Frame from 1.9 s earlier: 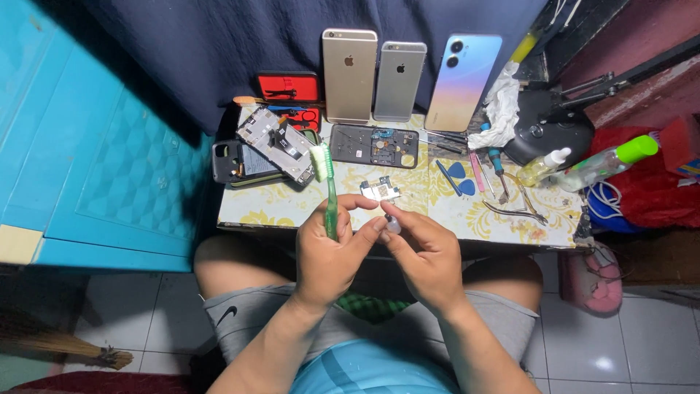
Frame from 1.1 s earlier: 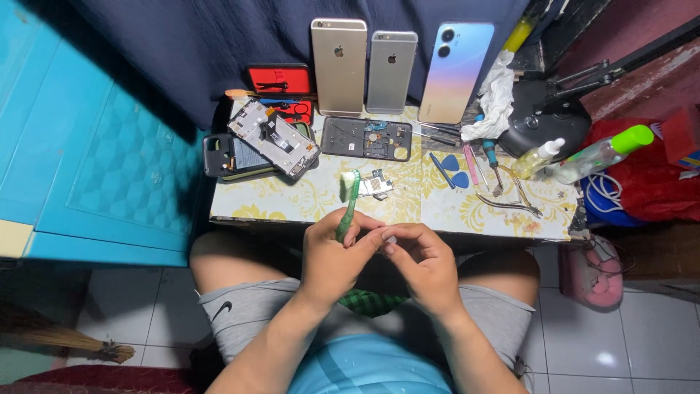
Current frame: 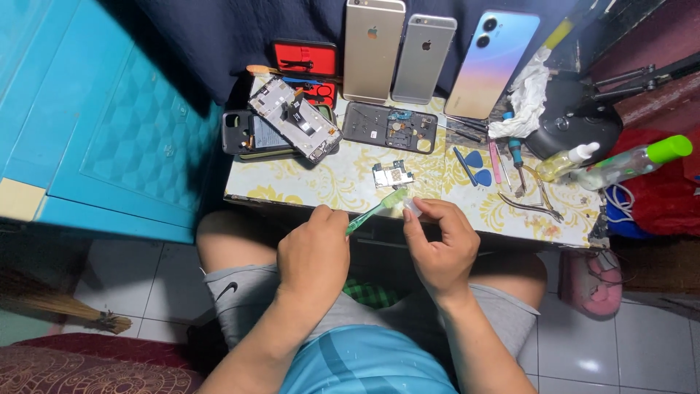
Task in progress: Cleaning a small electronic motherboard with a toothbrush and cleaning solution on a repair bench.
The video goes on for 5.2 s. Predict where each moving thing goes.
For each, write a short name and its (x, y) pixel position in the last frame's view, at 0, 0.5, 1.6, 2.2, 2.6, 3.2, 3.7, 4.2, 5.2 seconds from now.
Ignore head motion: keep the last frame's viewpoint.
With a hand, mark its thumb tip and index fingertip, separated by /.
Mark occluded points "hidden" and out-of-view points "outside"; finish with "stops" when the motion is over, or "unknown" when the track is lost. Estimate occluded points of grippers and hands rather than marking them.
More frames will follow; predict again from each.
green toothbrush: (374, 211) (364, 205) (362, 201) (360, 189) (358, 200) (361, 202) (324, 197) (318, 193) (357, 206)
tiny translucent container: (412, 206) (433, 198) (391, 232) (394, 237) (395, 245) (401, 254) (558, 221) (589, 196) (592, 196)
left hand: (343, 235)/(343, 229) (357, 222)/(347, 235) (401, 237)/(356, 249) (396, 231)/(354, 234) (395, 235)/(358, 246) (405, 242)/(361, 251) (371, 235)/(327, 245) (353, 223)/(320, 233) (351, 214)/(373, 223)
right hand: (408, 210)/(417, 203) (430, 202)/(441, 193) (390, 237)/(390, 232) (396, 237)/(393, 237) (400, 239)/(389, 245) (404, 246)/(394, 250) (547, 230)/(559, 214) (584, 204)/(599, 193) (584, 202)/(626, 199)

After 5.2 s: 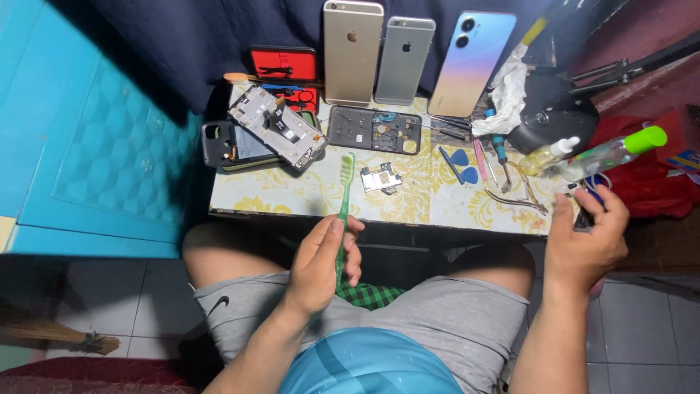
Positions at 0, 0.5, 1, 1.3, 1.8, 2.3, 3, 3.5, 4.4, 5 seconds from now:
green toothbrush: (345, 213) (407, 218) (409, 203) (414, 200) (399, 198) (410, 200) (408, 188) (412, 182) (399, 185) (399, 194)
left hand: (339, 222)/(362, 229) (409, 238)/(432, 238) (393, 228)/(375, 185) (389, 231)/(372, 181) (370, 236)/(374, 181) (371, 236)/(376, 181) (365, 231)/(376, 186) (365, 230)/(373, 185) (370, 233)/(374, 190) (374, 231)/(378, 192)
right hand: (563, 194)/(601, 190) (424, 264)/(436, 235) (432, 236)/(422, 207) (432, 230)/(427, 202) (414, 228)/(408, 201) (427, 227)/(422, 201) (433, 209)/(419, 189) (433, 201)/(425, 184) (421, 201)/(413, 188) (420, 209)/(412, 195)

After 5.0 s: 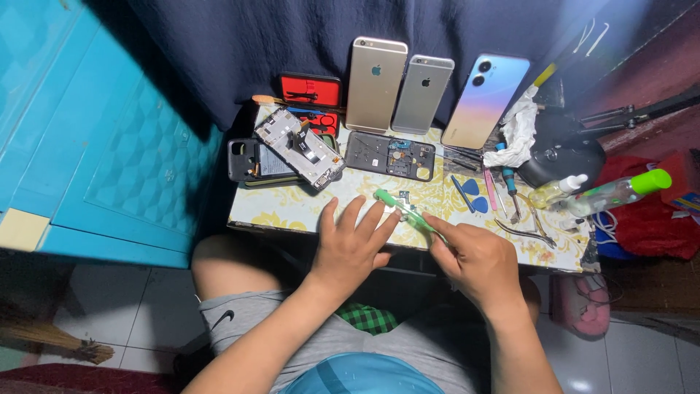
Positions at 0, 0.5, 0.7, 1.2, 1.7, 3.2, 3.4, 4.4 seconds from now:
green toothbrush: (416, 219) (417, 216) (423, 213) (427, 219) stops
right hand: (436, 236)/(429, 221) (434, 235)/(429, 222) (437, 231)/(434, 217) (442, 236)/(439, 219) (441, 240)/(438, 226) (444, 251)/(442, 232) (445, 248)/(445, 228) (443, 245)/(442, 225)

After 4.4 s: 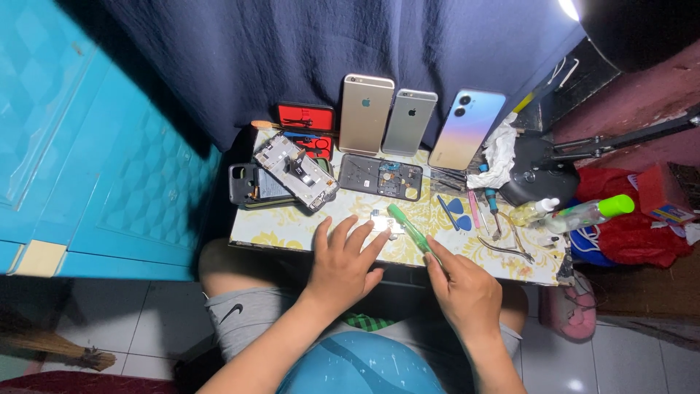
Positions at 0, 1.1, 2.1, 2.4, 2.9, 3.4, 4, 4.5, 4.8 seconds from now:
green toothbrush: (417, 238) (428, 254) (410, 243) (409, 246) (419, 250) (427, 248) (419, 261) (420, 276) (417, 267)
left hand: (379, 269)/(387, 234) (379, 268)/(387, 235) (380, 269)/(388, 234) (380, 268)/(387, 234) (391, 270)/(386, 225) (396, 274)/(387, 235) (378, 269)/(390, 235) stops
right hand: (430, 259)/(430, 240) (443, 279)/(441, 261) (422, 262)/(421, 245) (422, 271)/(422, 251) (436, 273)/(433, 257) (441, 270)/(439, 252) (435, 289)/(434, 271) (437, 304)/(434, 286) (435, 295)/(433, 278)

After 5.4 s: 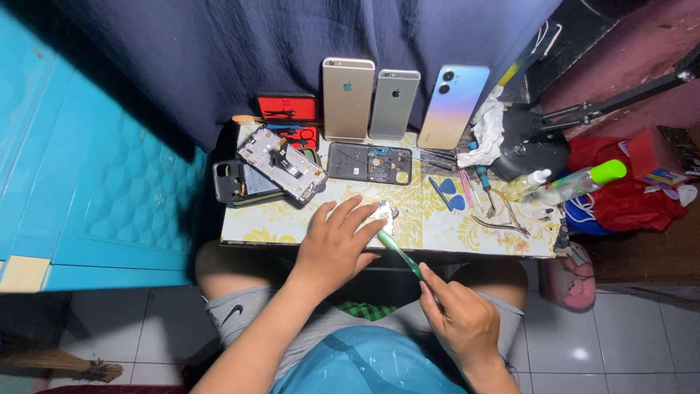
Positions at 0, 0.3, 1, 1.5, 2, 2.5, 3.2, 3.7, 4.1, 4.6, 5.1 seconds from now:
green toothbrush: (408, 260) (410, 260) (415, 240) (413, 228) (402, 227) (402, 229) (411, 228) (408, 234) (415, 225) stops
right hand: (427, 284)/(422, 267) (431, 284)/(426, 267) (432, 261)/(428, 245) (430, 252)/(427, 234) (419, 246)/(415, 228) (420, 248)/(415, 232) (429, 246)/(426, 231) (425, 253)/(420, 235) (427, 241)/(426, 227) (425, 240)/(423, 225) (426, 244)/(421, 230)

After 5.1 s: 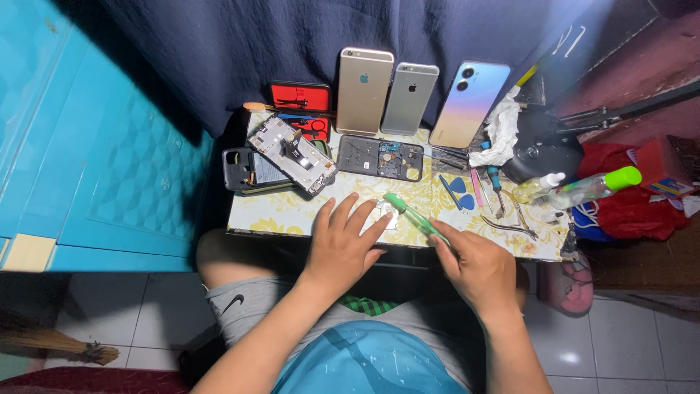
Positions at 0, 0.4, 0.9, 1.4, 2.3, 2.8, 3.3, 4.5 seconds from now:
green toothbrush: (422, 223) (420, 220) (411, 229) (423, 223) (433, 239) (413, 242) (415, 245) (418, 231)
left hand: (382, 250)/(387, 221) (381, 251)/(388, 221) (381, 250)/(388, 223) (381, 252)/(388, 222) (381, 249)/(374, 218) (363, 252)/(377, 213) (378, 251)/(383, 212) (378, 253)/(391, 210)
right hand: (434, 243)/(429, 228) (435, 236)/(431, 223) (425, 243)/(420, 230) (436, 239)/(432, 226) (450, 264)/(446, 243) (436, 264)/(427, 249) (434, 268)/(430, 256) (431, 264)/(430, 241)

